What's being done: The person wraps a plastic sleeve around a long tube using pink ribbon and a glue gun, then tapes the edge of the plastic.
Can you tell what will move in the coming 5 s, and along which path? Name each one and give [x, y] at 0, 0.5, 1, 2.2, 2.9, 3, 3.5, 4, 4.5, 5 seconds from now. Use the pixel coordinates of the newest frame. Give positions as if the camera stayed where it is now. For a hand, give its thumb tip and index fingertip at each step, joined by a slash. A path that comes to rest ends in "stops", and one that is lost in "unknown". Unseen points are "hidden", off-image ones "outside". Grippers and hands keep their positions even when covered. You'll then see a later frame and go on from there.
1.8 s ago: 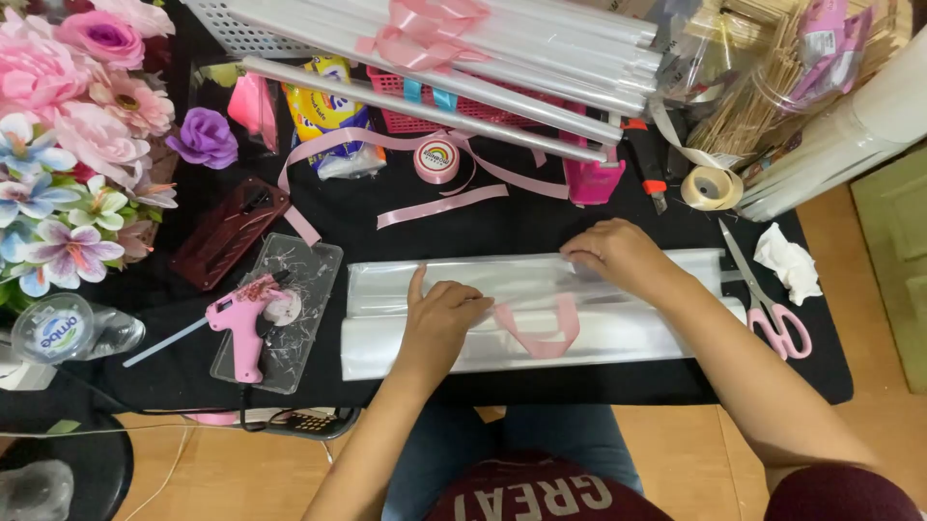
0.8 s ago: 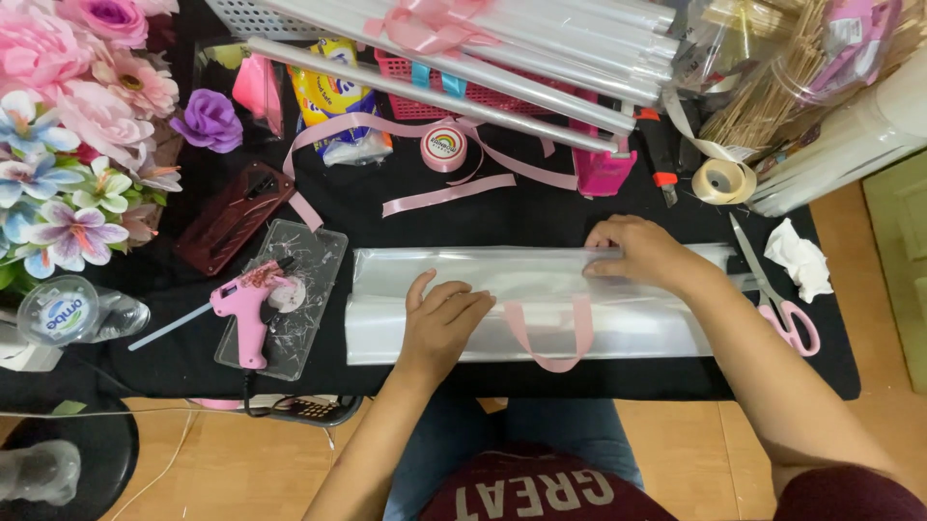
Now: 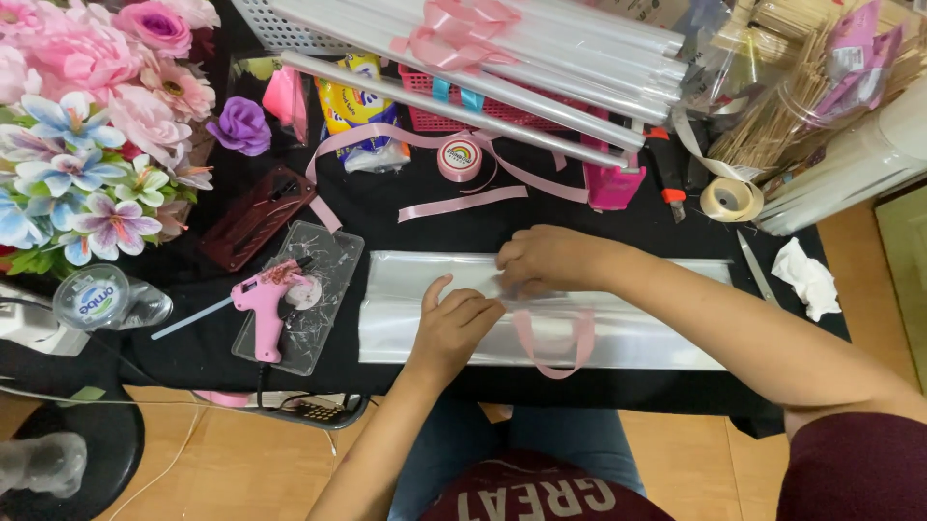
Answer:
clear plastic sheet with pink ribbon handle: [547, 300] [544, 291] [546, 295] [545, 294] [543, 291] [543, 291] [543, 293] [552, 284] [552, 278] [551, 240]
rolled stack of clear plastic sheets: [547, 327] [548, 324] [549, 324] [546, 322] [544, 319] [543, 319] [548, 319] [557, 317] [566, 319] [560, 300]
left hand: [496, 305]/[501, 309] [494, 307]/[501, 308] [495, 305]/[500, 308] [494, 304]/[499, 306] [493, 302]/[497, 305] [493, 300]/[498, 305] [493, 283]/[496, 278] [498, 275]/[489, 257] [545, 335]/[551, 302] [539, 329]/[567, 309]
right hand: [516, 295]/[507, 287] [611, 162]/[606, 154] [555, 249]/[550, 234] [570, 263]/[570, 243] [573, 222]/[573, 230] [578, 226]/[579, 226] [632, 306]/[618, 292] [643, 259]/[633, 265] [655, 246]/[647, 253] [685, 159]/[678, 165]

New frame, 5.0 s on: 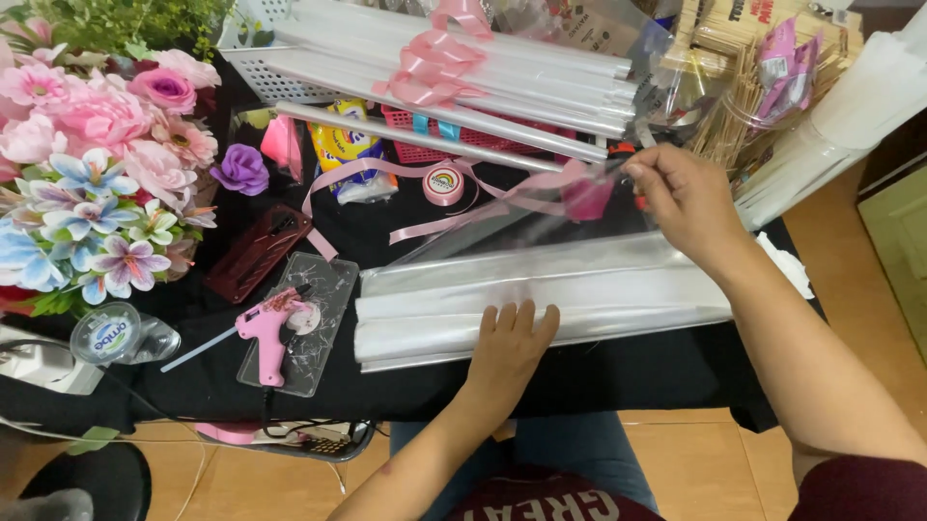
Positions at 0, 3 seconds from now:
clear plastic sheet with pink ribbon handle: [524, 246] [530, 108]
left hand: [525, 333]/[548, 311] [690, 357]/[546, 180]
right hand: [633, 163]/[628, 169] outside

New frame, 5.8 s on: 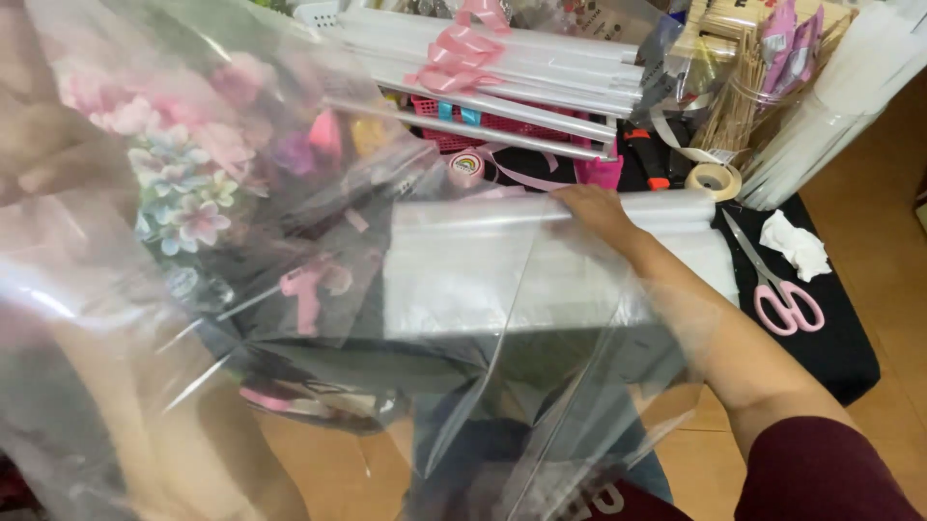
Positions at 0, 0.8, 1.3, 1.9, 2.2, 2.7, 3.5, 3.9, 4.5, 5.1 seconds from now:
clear plastic sheet with pink ribbon handle: [348, 275] [386, 243] [470, 249] [530, 313] [547, 314] [552, 286] [533, 293] [525, 314] stops
rolled stack of clear plastic sheets: [553, 263] [565, 299] [560, 297] [560, 297] [560, 297] [554, 303] [551, 323] [539, 340] [529, 378] hidden
left hand: outside [171, 41]/outside [302, 55]/[355, 17] [341, 202]/[416, 219] [390, 233]/[405, 225] [414, 235]/[429, 233] [396, 241]/[373, 214] [534, 310]/[524, 279] [532, 321]/[520, 282] [526, 288]/[507, 260]
right hand: [553, 223]/[550, 199] [591, 229]/[564, 231] [633, 289]/[624, 245] [719, 378]/[716, 348] [735, 369]/[732, 359] [673, 234]/[671, 209] [682, 289]/[682, 259] [680, 286]/[680, 269] [553, 260]/[549, 234] [557, 247]/[549, 226]

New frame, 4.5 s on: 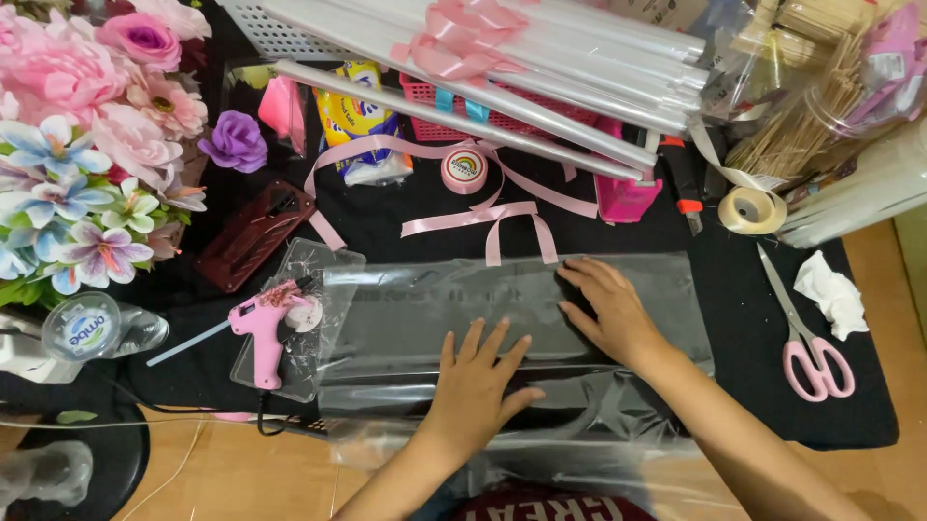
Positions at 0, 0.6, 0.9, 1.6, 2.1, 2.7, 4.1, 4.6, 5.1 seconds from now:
short pink ribbon strip: [468, 219] [468, 219] [468, 219] [468, 219] [468, 219] [468, 219] [502, 283] [468, 282] [455, 284]
left hand: [540, 387]/[527, 333] [533, 339]/[510, 302] [525, 336]/[507, 308] [519, 323]/[502, 291] [493, 306]/[478, 269] [502, 336]/[480, 305] [474, 304]/[485, 290] [457, 297]/[462, 278] [442, 300]/[437, 260]
right hand: [564, 304]/[560, 269] [571, 290]/[563, 262] [566, 285]/[560, 263] [568, 289]/[564, 278] [581, 290]/[586, 266] [633, 323]/[637, 277] [528, 291]/[521, 282] [490, 303]/[486, 297] [472, 302]/[461, 295]

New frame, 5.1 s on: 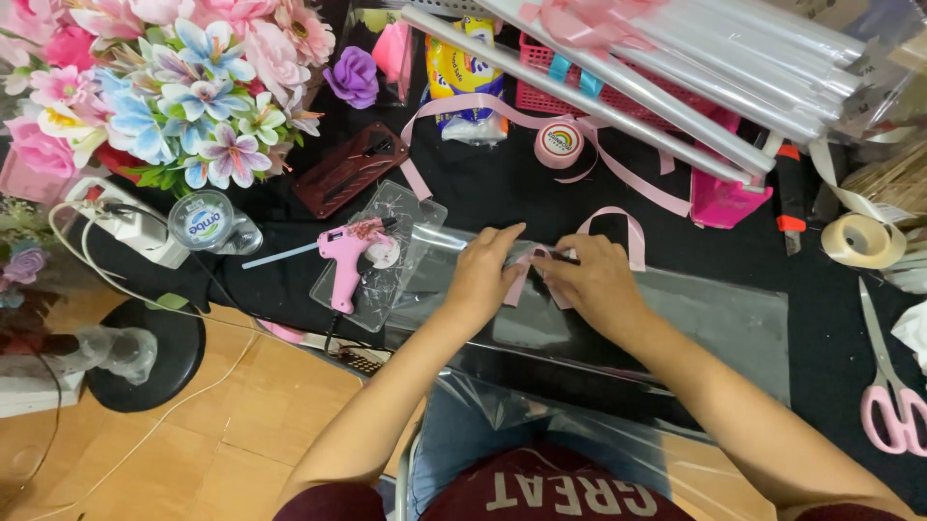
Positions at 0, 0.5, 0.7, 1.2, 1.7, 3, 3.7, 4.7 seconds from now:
pink hot glue gun: [345, 247] [344, 247] [344, 243] [345, 249] [345, 249] [337, 244] [425, 273] [472, 276]
left hand: [517, 266]/[521, 226] [366, 266]/[332, 255] [396, 265]/[376, 255] [520, 300]/[511, 279] [543, 336]/[530, 297] [365, 268]/[333, 265] [453, 311]/[430, 298] [464, 314]/[456, 290]
right hand: [548, 274]/[539, 264] [544, 277]/[528, 264] [540, 277]/[523, 260] [540, 280]/[530, 260] [543, 270]/[539, 253] [532, 312]/[518, 276] stops

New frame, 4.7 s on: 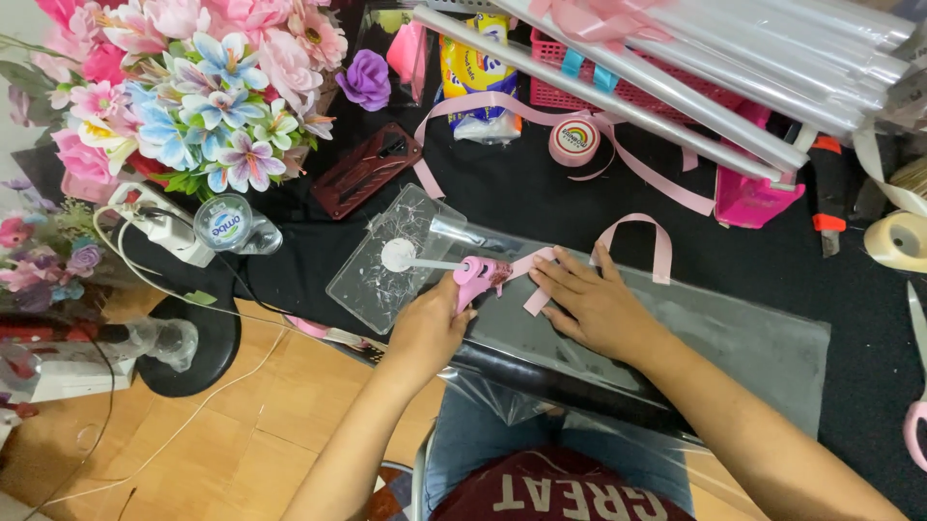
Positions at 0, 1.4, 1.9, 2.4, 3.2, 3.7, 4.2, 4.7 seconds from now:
pink hot glue gun: [477, 276] [482, 289] [501, 320] [503, 318] [502, 319] [502, 323] [494, 321] [380, 270]
left hand: [469, 314]/[462, 290] [459, 318]/[461, 274] [489, 356]/[486, 303] [492, 353]/[490, 302] [492, 356]/[477, 353] [484, 353]/[489, 312] [489, 350]/[485, 301] [397, 301]/[393, 319]

